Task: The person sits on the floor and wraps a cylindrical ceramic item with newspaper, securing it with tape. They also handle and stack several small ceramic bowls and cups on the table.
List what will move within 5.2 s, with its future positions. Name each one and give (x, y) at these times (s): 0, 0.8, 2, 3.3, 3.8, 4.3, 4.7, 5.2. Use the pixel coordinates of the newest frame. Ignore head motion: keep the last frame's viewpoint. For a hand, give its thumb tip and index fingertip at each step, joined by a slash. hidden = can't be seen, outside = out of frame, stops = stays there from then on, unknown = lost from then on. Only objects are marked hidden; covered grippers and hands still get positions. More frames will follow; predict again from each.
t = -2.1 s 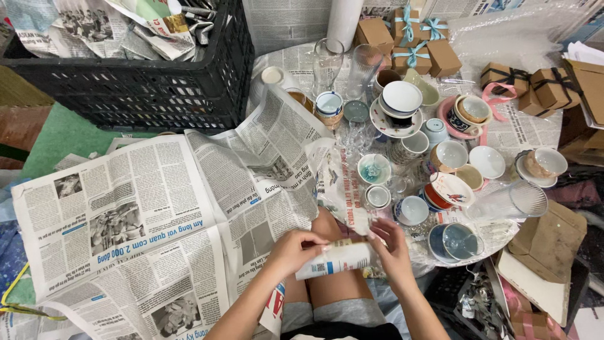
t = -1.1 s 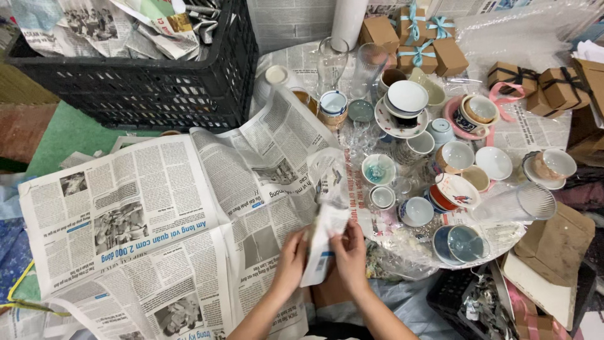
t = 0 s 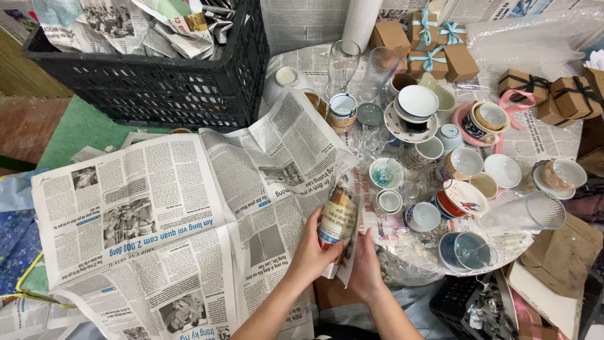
newspaper-wrapped cylindrical item: (338, 227) (332, 223) (332, 214) (352, 231) (358, 227) (373, 222) (370, 218) (353, 207)
large newspaper sheet with green photo page: (193, 217) (193, 217) (193, 217) (193, 217) (193, 217) (197, 221) (177, 221) (138, 235)
left hand: (343, 243)/(321, 206) (336, 229)/(323, 211) (337, 223)/(324, 204) (352, 233)/(338, 205) (358, 231)/(351, 212) (309, 201)/(290, 191) (222, 214)/(230, 206) (166, 218)/(93, 212)
right hand: (367, 231)/(340, 225) (348, 248)/(347, 228) (348, 252)/(343, 226) (356, 252)/(365, 223) (357, 246)/(358, 226) (375, 232)/(373, 218) (370, 228)/(370, 214) (353, 218)/(351, 207)

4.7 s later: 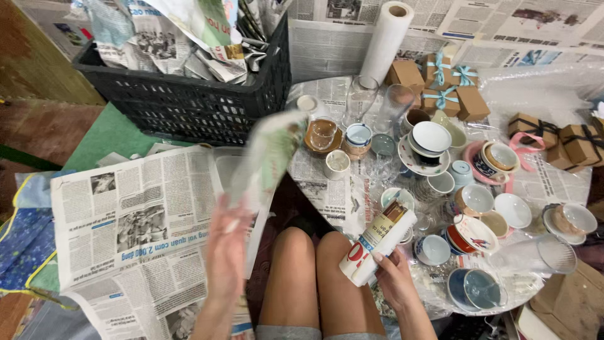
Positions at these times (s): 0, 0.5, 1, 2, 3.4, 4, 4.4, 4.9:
newspaper-wrapped cylindrical item: (377, 244) (361, 231) (352, 228) (337, 221) (335, 249) (334, 266) (333, 266) (326, 266)
roll of tape: hidden hidden hidden (206, 152) (295, 228) (299, 240) (301, 240) (315, 253)
large newspaper sheet with green photo page: (193, 231) (149, 243) (134, 256) (129, 251) stops
left hand: (237, 229)/(245, 221) (179, 227)/(111, 217) (211, 232)/(201, 215) (238, 161)/(220, 158) (321, 265)/(311, 243) (329, 274)/(314, 257) (329, 268)/(318, 255) (326, 278)/(331, 275)
right hand: (378, 254)/(378, 239) (361, 243)/(359, 231) (353, 238)/(352, 226) (337, 234)/(332, 224) (327, 268)/(330, 252) (321, 283)/(329, 267) (325, 303)/(319, 291) (334, 257)/(331, 238)

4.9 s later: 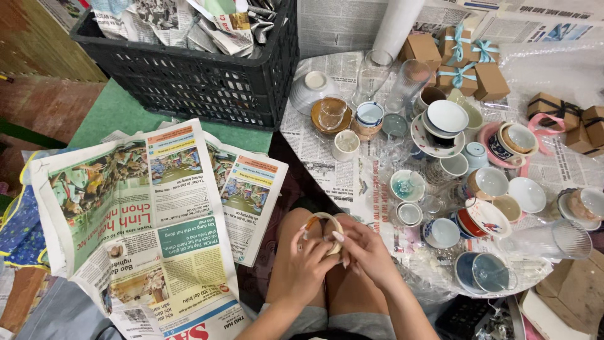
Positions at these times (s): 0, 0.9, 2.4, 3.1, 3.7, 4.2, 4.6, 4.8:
newspaper-wrapped cylindrical item: (332, 247) (346, 240) (338, 242) (338, 243) (344, 244) stops
roll of tape: (322, 234) (383, 231) (326, 221) (331, 234) (335, 234) (331, 229) stops
left hand: (332, 259)/(337, 256) (329, 246)/(330, 236) (333, 249)/(326, 237) (330, 247)/(323, 220) (333, 257)/(335, 233) (326, 250)/(344, 233) (325, 250)/(341, 232) (324, 247)/(339, 230)
right hand: (341, 238)/(338, 219) (398, 250)/(393, 228) (350, 243)/(344, 242) (352, 254)/(347, 259) (355, 269)/(357, 269) (357, 270)/(356, 265) (356, 267)/(355, 267) (355, 263)/(352, 267)

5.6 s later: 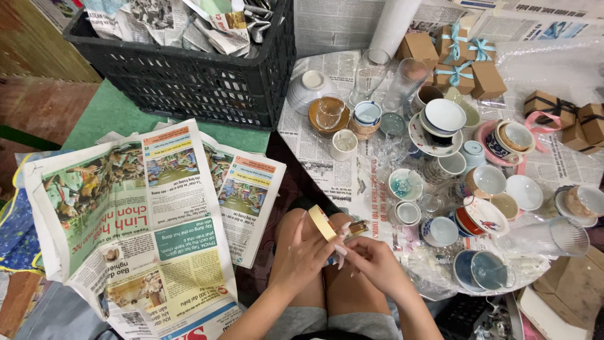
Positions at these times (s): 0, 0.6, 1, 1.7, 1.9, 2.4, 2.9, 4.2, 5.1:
roll of tape: (323, 225) (332, 223) (328, 223) (357, 211) (372, 221) (393, 228) (417, 236) (350, 199) (350, 199)
left hand: (327, 251)/(341, 232) (333, 252)/(347, 239) (330, 251)/(344, 236) (335, 253)/(327, 233) (338, 254)/(333, 238) (338, 249)/(328, 241) (338, 263)/(335, 256) (335, 253)/(331, 249) (334, 247)/(334, 242)
right hand: (344, 253)/(341, 253) (349, 257)/(350, 251) (346, 254)/(347, 249) (363, 237)/(359, 235) (379, 240)/(376, 236) (397, 253)/(396, 249) (415, 261)/(416, 257) (369, 223)/(371, 230) (360, 273)/(362, 266)

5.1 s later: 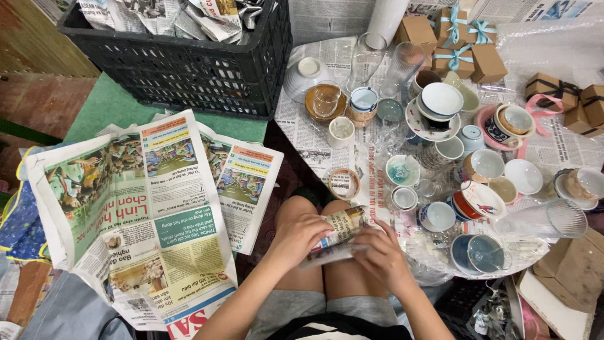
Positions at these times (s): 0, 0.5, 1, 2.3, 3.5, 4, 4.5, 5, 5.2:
newspaper-wrapped cylindrical item: (334, 231) (335, 238) (330, 241) (328, 227) (316, 214) (332, 232) (342, 242) (322, 206) (325, 197)
roll of tape: (343, 183) (343, 183) (343, 183) (343, 183) (349, 194) (370, 200) (396, 207) (386, 208) (387, 213)
left hand: (328, 233)/(329, 228) (330, 254)/(330, 220) (324, 245)/(327, 230) (330, 234)/(314, 220) (307, 214)/(324, 203) (322, 240)/(330, 217) (331, 268)/(325, 232) (330, 217)/(313, 196) (331, 210)/(307, 187)
right hand: (354, 257)/(355, 250) (347, 257)/(357, 253) (348, 242)/(350, 239) (335, 223)/(344, 231) (356, 207)/(354, 203) (354, 230)/(351, 214) (413, 203)/(414, 201) (406, 203)/(405, 201) (405, 207)/(405, 206)

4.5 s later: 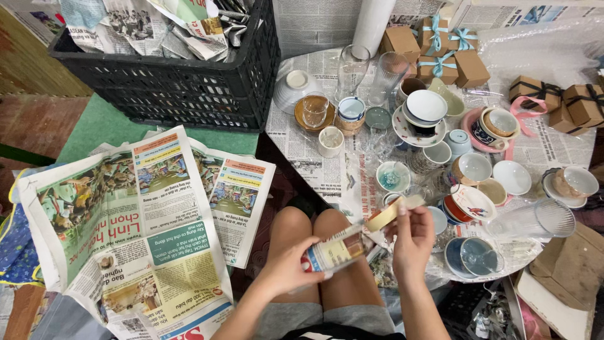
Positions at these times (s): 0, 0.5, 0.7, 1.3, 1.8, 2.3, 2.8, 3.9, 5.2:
newspaper-wrapped cylindrical item: (335, 251) (315, 216) (318, 206) (347, 179) (351, 179) (344, 181) (344, 181) (344, 181) (347, 188)
roll of tape: (385, 214) (376, 216) (377, 222) (395, 229) (394, 228) (383, 230) (352, 218) (299, 157) (302, 157)
left hand: (325, 277)/(319, 242) (323, 226)/(305, 206) (324, 219)/(301, 197) (342, 192)/(340, 170) (344, 194)/(341, 161) (379, 231)/(378, 229) (372, 229)/(363, 229) (318, 172)/(313, 158) (343, 199)/(335, 181)
right hand: (403, 209)/(404, 207) (396, 209)/(396, 208) (396, 214)/(396, 213) (417, 225)/(416, 224) (413, 221)/(410, 220) (402, 233)/(396, 227) (385, 238)/(384, 230) (385, 227)/(382, 222) (352, 210)/(354, 207)

